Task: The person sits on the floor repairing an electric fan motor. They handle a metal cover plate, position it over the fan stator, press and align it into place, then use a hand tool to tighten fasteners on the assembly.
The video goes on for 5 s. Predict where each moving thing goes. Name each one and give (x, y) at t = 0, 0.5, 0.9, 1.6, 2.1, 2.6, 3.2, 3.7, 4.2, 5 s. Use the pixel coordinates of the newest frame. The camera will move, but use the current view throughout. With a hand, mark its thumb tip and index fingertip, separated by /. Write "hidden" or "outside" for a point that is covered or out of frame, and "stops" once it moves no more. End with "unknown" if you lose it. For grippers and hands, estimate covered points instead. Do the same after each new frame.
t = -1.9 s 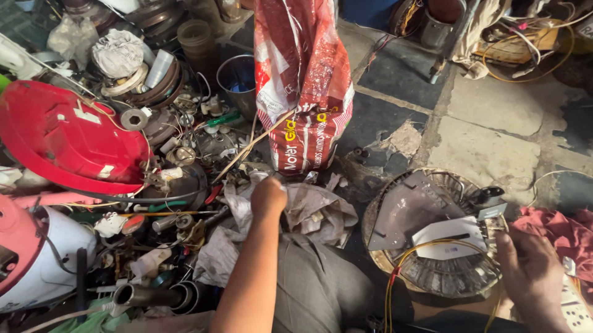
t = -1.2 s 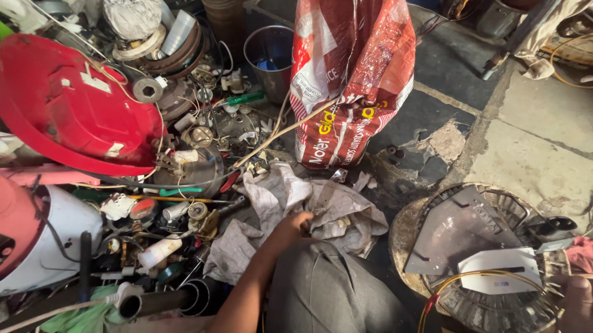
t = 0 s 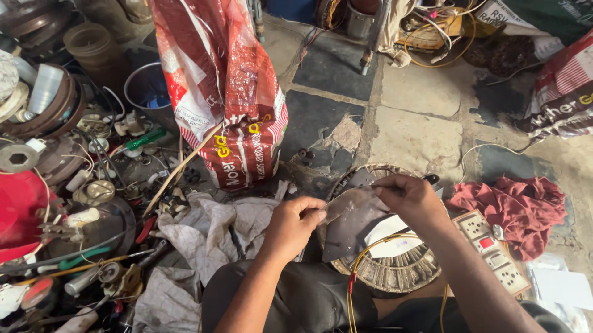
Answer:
grey metal plate: (354, 225) (354, 225) (354, 225) (354, 225) (363, 211) (359, 208) (359, 213) (354, 217) (354, 214) (356, 210)
long clear mica strip: (350, 201) (366, 206) (375, 177) (348, 204) (348, 202) (345, 197) (356, 197) (351, 198) (350, 192) (344, 208)
left hand: (322, 214)/(322, 205) (320, 211)/(328, 198) (277, 201)/(273, 197) (316, 215)/(315, 206) (333, 200)/(331, 196) (335, 201)/(331, 192) (346, 203)/(347, 192) (342, 204)/(342, 198) (340, 207)/(336, 203) (243, 215)/(244, 205)
right hand: (379, 194)/(376, 187) (405, 202)/(403, 201) (397, 213)/(397, 210) (382, 198)/(375, 195) (372, 239)/(377, 235) (369, 233)/(369, 221) (382, 211)/(384, 194) (366, 212)/(366, 190) (365, 207)/(363, 189) (418, 216)/(416, 198)

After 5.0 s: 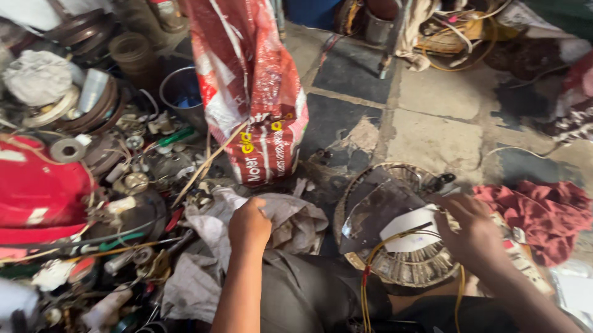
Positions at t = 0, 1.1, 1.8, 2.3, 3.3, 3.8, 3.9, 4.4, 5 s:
clear mica piece: hidden hidden hidden hidden (259, 182) (239, 184) (221, 168) (225, 161) (244, 167)
yellow wire with red tape: (377, 250) (377, 250) (377, 250) (377, 250) (365, 277) (356, 257) stops
left hand: (264, 211)/(266, 202) (252, 183)/(255, 178) (322, 180)/(322, 176) (321, 179)/(322, 184) (270, 190)/(262, 190) (241, 183)/(237, 181) (226, 174)/(222, 171) (231, 177)/(223, 170) (257, 169)/(254, 168)
right hand: (435, 217)/(433, 199) (519, 264)/(515, 246) (491, 266)/(485, 245) (497, 276)/(485, 249) (462, 301)/(451, 284) (446, 243)/(434, 226) (394, 212)/(380, 197) (295, 198)/(289, 190) (338, 227)/(337, 233)

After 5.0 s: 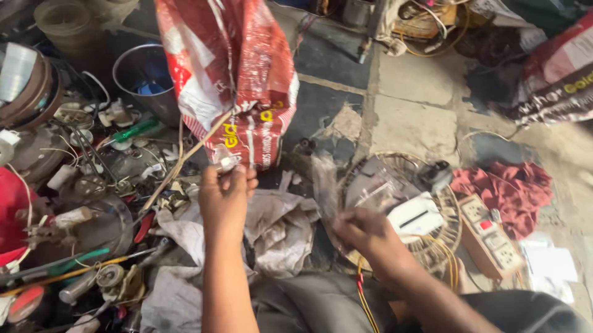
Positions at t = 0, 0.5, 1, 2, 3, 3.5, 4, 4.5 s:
white slotted plate: (415, 217) (415, 217) (405, 218) (442, 226) stops
long clear mica strip: (324, 185) (368, 259) (318, 191) (305, 195) (319, 205) (376, 222) (368, 242) (378, 226)
clear mica piece: (227, 164) (342, 245) (308, 249) (304, 253) (309, 240) (345, 242) (312, 226) (311, 220)
left hand: (242, 166)/(238, 164) (352, 240)/(350, 242) (319, 204)/(315, 210) (306, 200)/(304, 208) (315, 217)/(314, 225) (366, 255)/(361, 250) (328, 229)/(321, 234) (327, 226)/(319, 231)
right hand: (337, 224)/(335, 230) (386, 259)/(383, 248) (433, 214)/(438, 211) (397, 260)/(393, 248) (373, 239)/(372, 208) (377, 245)/(368, 239) (384, 234)/(377, 237) (391, 223)/(386, 227)

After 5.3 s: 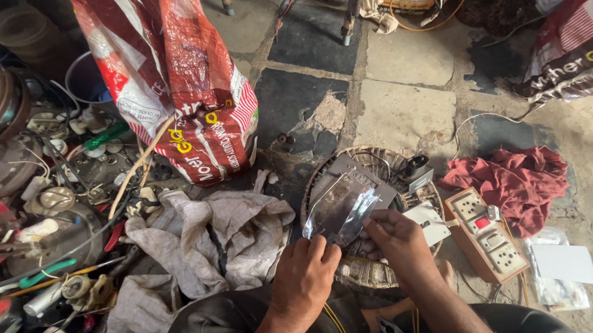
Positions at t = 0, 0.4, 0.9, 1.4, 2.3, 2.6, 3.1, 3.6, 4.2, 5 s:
clear mica piece: hidden hidden (291, 214) (349, 188) (344, 190) (351, 181) (352, 190) (347, 169) (347, 167) (355, 174)
left hand: (327, 262)/(328, 254) (323, 258)/(324, 246) (302, 214)/(315, 214) (336, 189)/(335, 177) (315, 221)/(308, 205) (326, 218)/(311, 205) (351, 232)/(343, 210) (349, 234)/(344, 217) (331, 210)/(329, 196) (308, 171)/(300, 172)
right hand: (367, 223)/(366, 222) (362, 226)/(370, 224) (343, 250)/(336, 231) (362, 207)/(357, 201) (369, 188)/(366, 172) (369, 175)/(367, 160) (362, 184)/(367, 173) (358, 194)/(352, 179) (357, 191)/(355, 179) (369, 208)/(368, 184)

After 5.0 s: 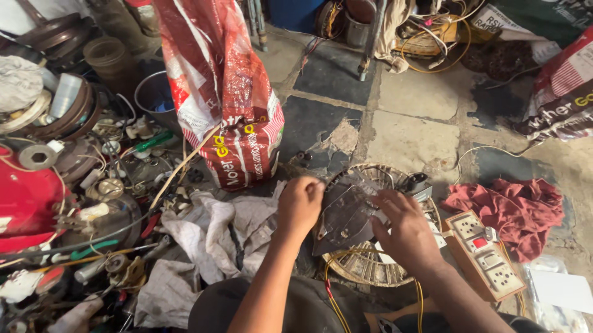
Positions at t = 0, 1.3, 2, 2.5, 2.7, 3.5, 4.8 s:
clear mica piece: (363, 188) (359, 199) (355, 208) (355, 200) (355, 212) (354, 202) (366, 191)
left hand: (322, 184)/(315, 185) (347, 201)/(344, 199) (341, 211)/(346, 206) (349, 212)/(344, 199) (340, 216)/(337, 205) (323, 210)/(328, 197) (350, 190)/(351, 178)
right hand: (373, 219)/(374, 198) (368, 205)/(369, 195) (366, 207)/(354, 200) (367, 200)/(368, 190) (364, 197)/(364, 185) (379, 202)/(364, 186) (367, 208)/(375, 186)

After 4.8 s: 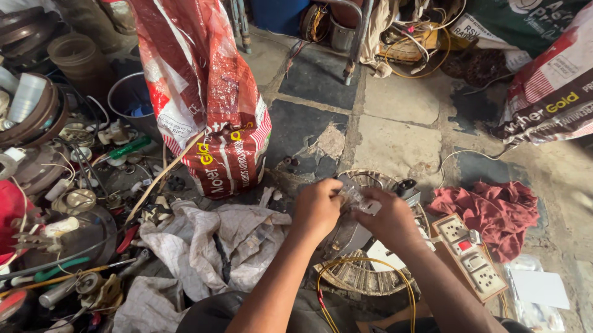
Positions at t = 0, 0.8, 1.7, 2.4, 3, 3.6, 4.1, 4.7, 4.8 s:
small mica scrap: hidden hidden (303, 219) (302, 240) (303, 239) (321, 232) (318, 223) (331, 224) (330, 225)
left hand: (339, 197)/(339, 184) (243, 226)/(239, 223) (304, 222)/(298, 213) (301, 239)/(299, 244) (302, 238)/(301, 245) (322, 241)/(320, 242) (316, 234)/(314, 234) (329, 240)/(325, 239) (329, 241)/(326, 239)
right hand: (356, 215)/(363, 192) (387, 225)/(390, 202) (372, 279)/(368, 263) (347, 284)/(337, 251) (345, 281)/(336, 245) (338, 271)/(342, 229) (345, 270)/(345, 229) (335, 266)/(337, 233) (336, 266)/(337, 231)

